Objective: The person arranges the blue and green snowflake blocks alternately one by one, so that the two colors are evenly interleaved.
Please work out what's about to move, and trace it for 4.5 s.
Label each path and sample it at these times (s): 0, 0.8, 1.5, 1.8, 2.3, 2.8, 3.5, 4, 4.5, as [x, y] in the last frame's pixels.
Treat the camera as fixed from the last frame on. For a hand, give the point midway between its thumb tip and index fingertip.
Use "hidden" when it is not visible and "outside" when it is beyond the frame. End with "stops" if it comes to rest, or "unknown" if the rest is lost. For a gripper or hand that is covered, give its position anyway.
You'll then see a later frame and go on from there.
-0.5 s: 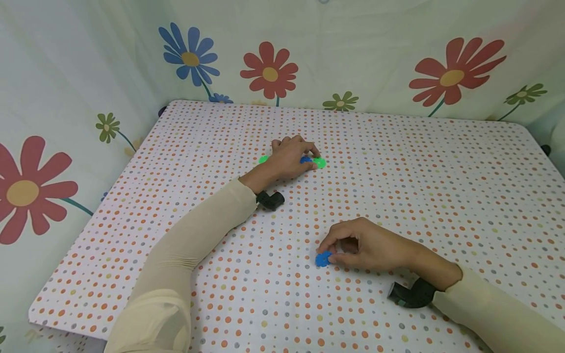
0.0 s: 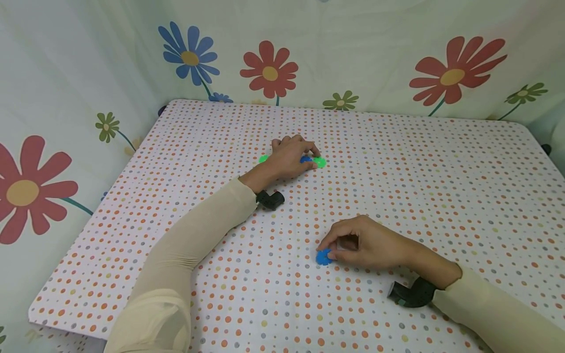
blue snowflake block: [324, 257] [326, 256] [327, 256] [326, 255] [335, 214] [336, 162] stops
right hand: [337, 253] [335, 251] [337, 259] [336, 258] [346, 214] [347, 162] stops

